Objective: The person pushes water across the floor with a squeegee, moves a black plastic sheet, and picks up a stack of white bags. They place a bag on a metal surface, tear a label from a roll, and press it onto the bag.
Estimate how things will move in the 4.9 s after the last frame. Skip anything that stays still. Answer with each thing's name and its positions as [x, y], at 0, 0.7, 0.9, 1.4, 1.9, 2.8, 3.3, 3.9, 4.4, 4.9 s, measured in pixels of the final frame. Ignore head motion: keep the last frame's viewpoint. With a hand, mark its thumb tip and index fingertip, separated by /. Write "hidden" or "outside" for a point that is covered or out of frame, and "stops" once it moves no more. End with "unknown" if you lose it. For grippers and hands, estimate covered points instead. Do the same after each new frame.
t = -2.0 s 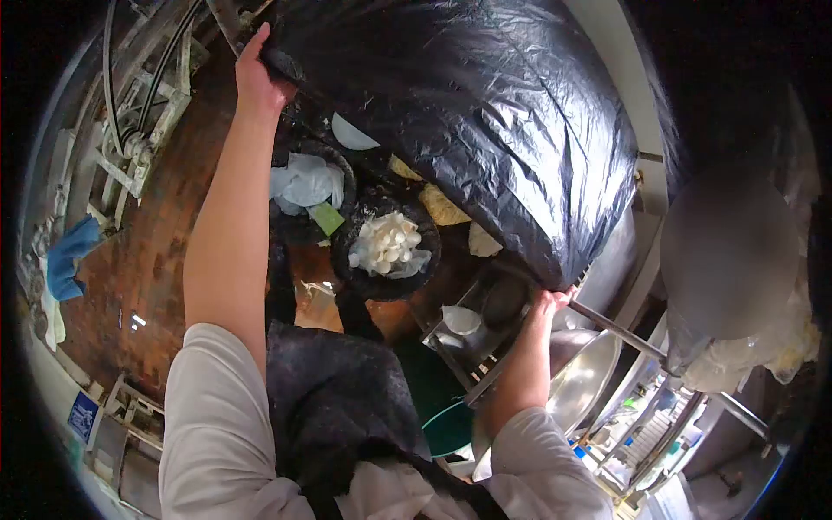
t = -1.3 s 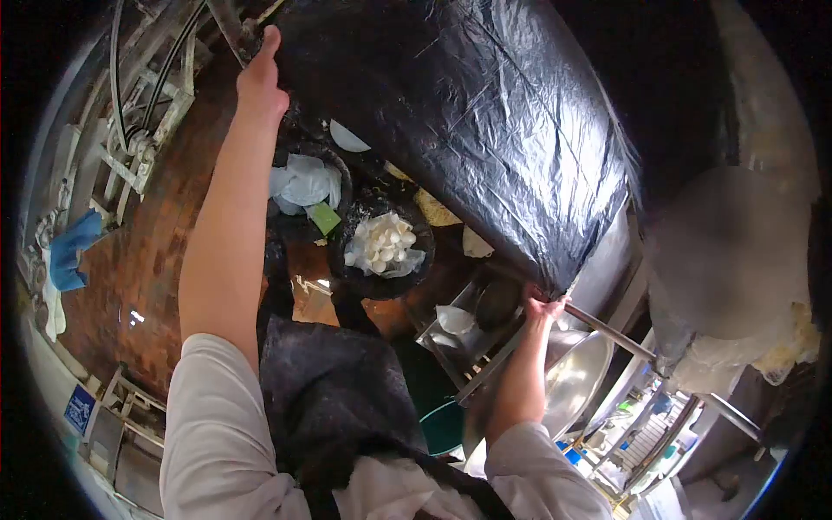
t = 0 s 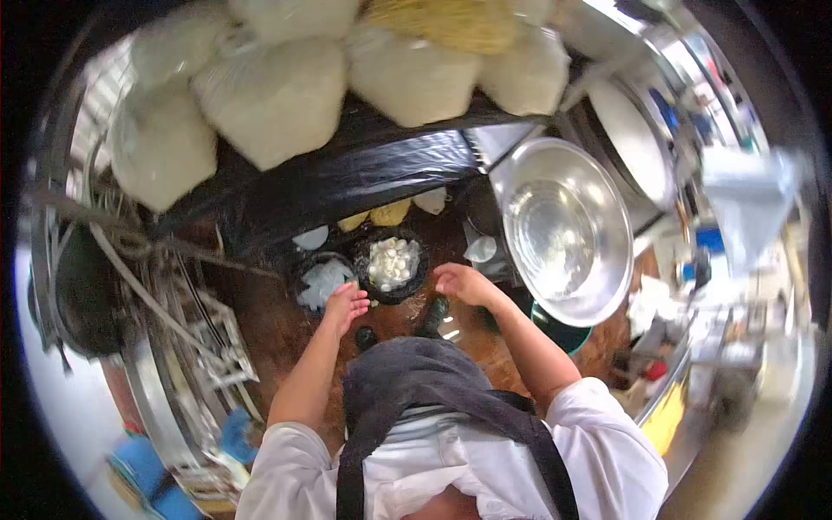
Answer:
large bundle of plastic bags with blue print: [744, 201] [744, 201] [744, 201] [761, 199] [766, 239] [753, 203] [778, 236] [766, 217] [785, 230] [785, 230]
left hand: [353, 282]/[355, 283] [575, 367]/[571, 361] [620, 375]/[618, 362] [736, 251]/[751, 242] [749, 279]/[766, 279] [740, 176]/[735, 170] [763, 185]/[759, 181] [744, 158]/[741, 154] [743, 242]/[735, 242] [759, 261]/[760, 248]
right hand: [441, 286]/[440, 273] [573, 441]/[570, 439] [580, 463]/[577, 462] [577, 473]/[575, 473] [607, 407]/[607, 404] [632, 388]/[633, 385] [756, 270]/[780, 295] [751, 262]/[738, 246] [766, 287]/[767, 284] [758, 275]/[764, 279]

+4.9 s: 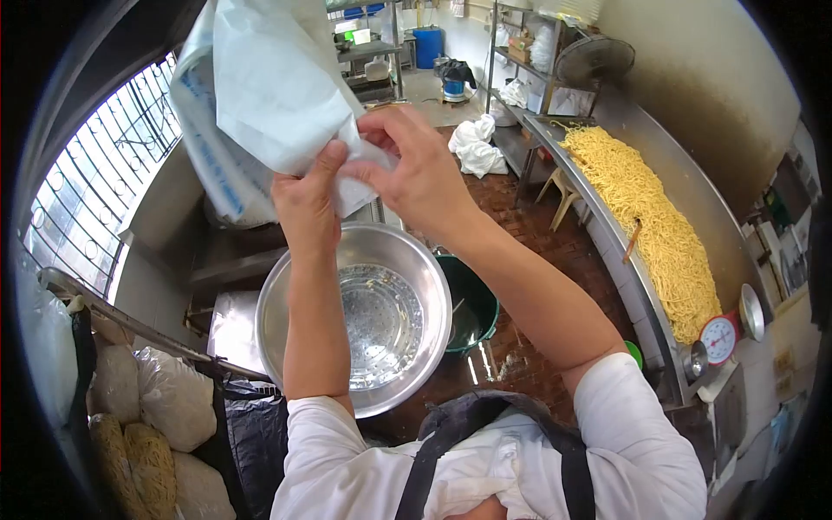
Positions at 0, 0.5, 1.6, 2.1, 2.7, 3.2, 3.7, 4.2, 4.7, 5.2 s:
small stack of white plastic bags: [286, 91] [290, 111] [308, 107] [312, 113] [302, 113] [315, 91] [496, 289] [686, 410] [719, 447] [726, 437]
left hand: [334, 146]/[320, 128] [331, 159]/[318, 144] [316, 173]/[304, 161] [323, 176]/[305, 163] [331, 182]/[317, 164] [293, 219]/[270, 218] [507, 298]/[505, 290] [676, 433]/[677, 427] [718, 442]/[719, 437] [729, 418]/[726, 416]
right hand: [353, 161]/[371, 129] [367, 147]/[365, 138] [396, 130]/[390, 105] [384, 133]/[379, 108] [358, 170]/[355, 138] [423, 161]/[405, 141] [555, 355]/[545, 339] [680, 459]/[683, 450] [721, 460]/[718, 454] [730, 450]/[728, 451]

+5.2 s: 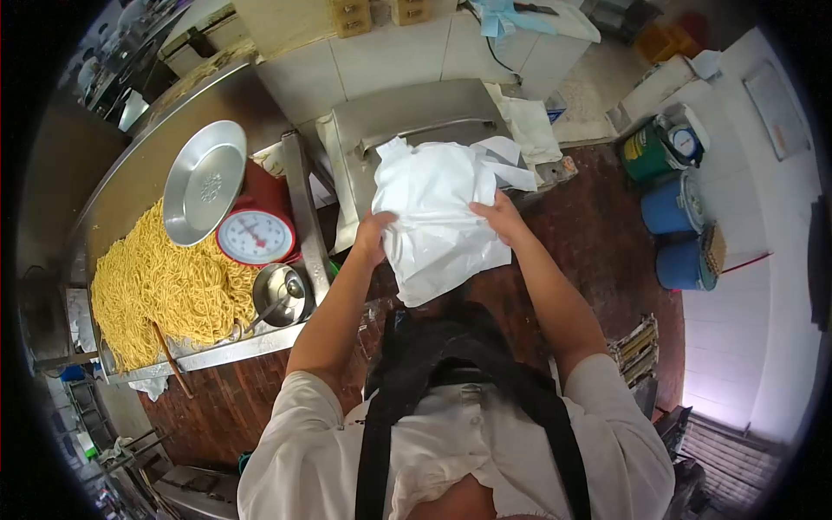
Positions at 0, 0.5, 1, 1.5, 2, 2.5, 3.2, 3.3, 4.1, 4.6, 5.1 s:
small stack of white plastic bags: [438, 214] [432, 203] [433, 183] [443, 184] [438, 169] [439, 160] [448, 168] stops
roll of labels on blue backing: [501, 18] [501, 18] [501, 18] [501, 18] [501, 18] [501, 18] [501, 18] [501, 18] [501, 18] [501, 18] outside
left hand: [395, 219]/[395, 206] [398, 175]/[393, 189] [398, 149]/[387, 153] [410, 161]/[397, 156] [406, 149]/[392, 145] [403, 145]/[388, 144] [421, 174]/[411, 150] [421, 183]/[411, 149] [427, 163]/[423, 154] [482, 40]/[477, 33] [502, 11]/[503, 5]
right hand: [471, 207]/[476, 191] [468, 164]/[470, 161] [476, 135]/[475, 132] [486, 147]/[488, 138] [482, 139]/[493, 128] [486, 139]/[508, 118] [493, 159]/[489, 135] [498, 168]/[492, 148] [520, 44]/[519, 41] [521, 10]/outside [531, 5]/outside

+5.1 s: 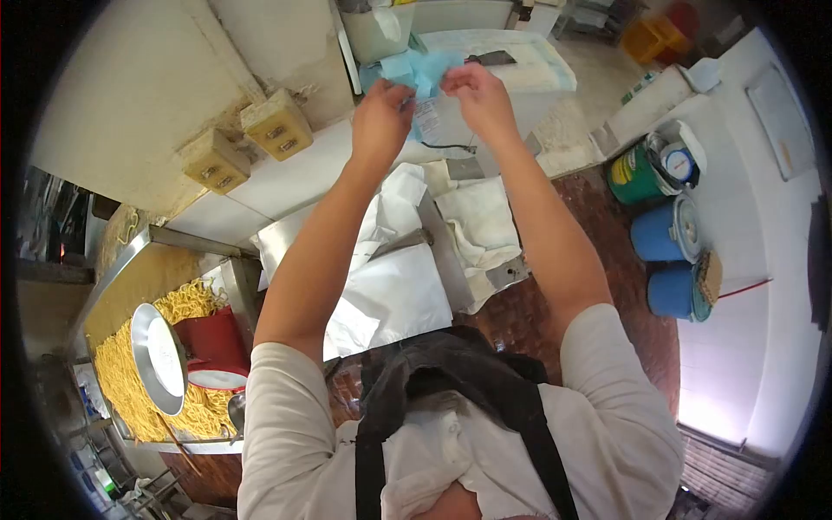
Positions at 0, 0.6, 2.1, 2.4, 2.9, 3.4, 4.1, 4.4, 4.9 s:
roll of labels on blue backing: [419, 78] [410, 88] [399, 93] [400, 95] [397, 90] [398, 94] [395, 101] stops
small white printed label: hidden hidden [415, 76] [412, 79] [405, 77] [399, 89] stops
left hand: [409, 108]/[411, 95] [410, 103]/[392, 112] [396, 111]/[360, 91] [390, 95]/[372, 90] [412, 100]/[389, 96] [403, 102]/[397, 90] [388, 103]/[386, 92] stops
right hand: [457, 83]/[449, 72] [455, 135]/[458, 123] [415, 93]/[422, 73] [414, 94]/[414, 70] [418, 87]/[412, 67] [412, 88]/[401, 76] [398, 95]/[393, 83] stops

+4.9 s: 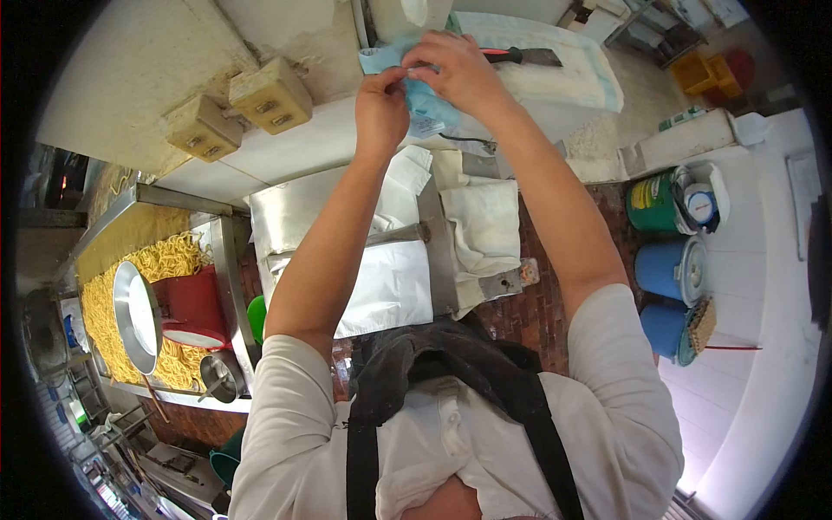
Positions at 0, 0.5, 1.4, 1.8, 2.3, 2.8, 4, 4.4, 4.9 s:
small stack of white plastic bags: [390, 263] [390, 263] [390, 263] [390, 263] [390, 263] [390, 263] [373, 263] [377, 259] [388, 257]
roll of labels on blue backing: [413, 83] [416, 92] [434, 114] stops
small white printed label: [411, 73] [414, 87] [375, 290] [359, 283] [360, 286] [360, 289] hidden hidden hidden
left hand: [400, 86]/[402, 73] [410, 87]/[405, 79] [355, 312]/[340, 286] [358, 313]/[338, 287] [358, 312]/[338, 287] [355, 324]/[344, 299] [353, 238]/[346, 232] [362, 232]/[357, 226] [391, 158]/[383, 154]
right hand: [412, 76]/[410, 66] [424, 91]/[430, 85] [372, 289]/[376, 283] [359, 281]/[357, 272] [366, 317]/[357, 291] [388, 317]/[379, 290] [382, 241]/[379, 224] [463, 123]/[469, 110] [449, 166]/[467, 166]

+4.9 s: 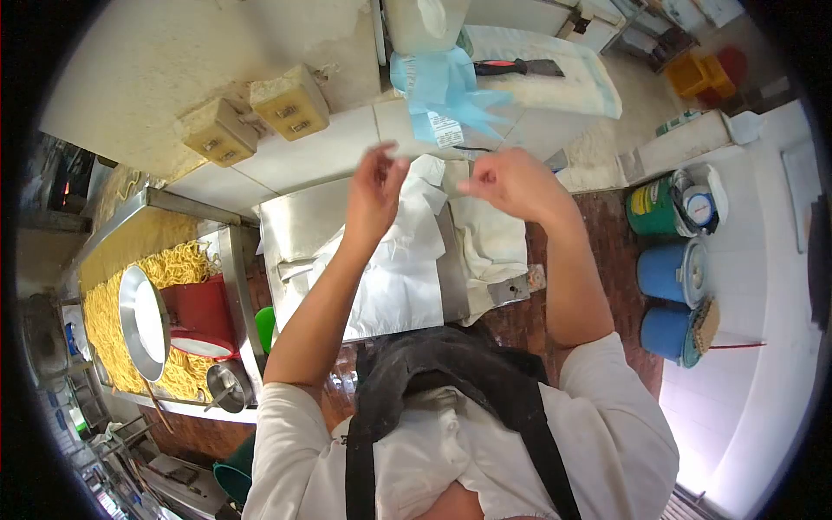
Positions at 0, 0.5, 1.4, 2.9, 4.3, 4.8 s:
roll of labels on blue backing: [435, 86] [433, 87] [425, 86] [417, 84] stops
left hand: [408, 164]/[399, 161] [418, 111]/[405, 111] [392, 67]/[390, 81] [419, 94]/[386, 59] [423, 105]/[391, 94] [421, 95]/[415, 77]
right hand: [466, 171]/[481, 171] [457, 108]/[458, 94] [431, 90]/[434, 70] [431, 77]/[432, 74] [423, 85]/[419, 68] [425, 86]/[423, 73]

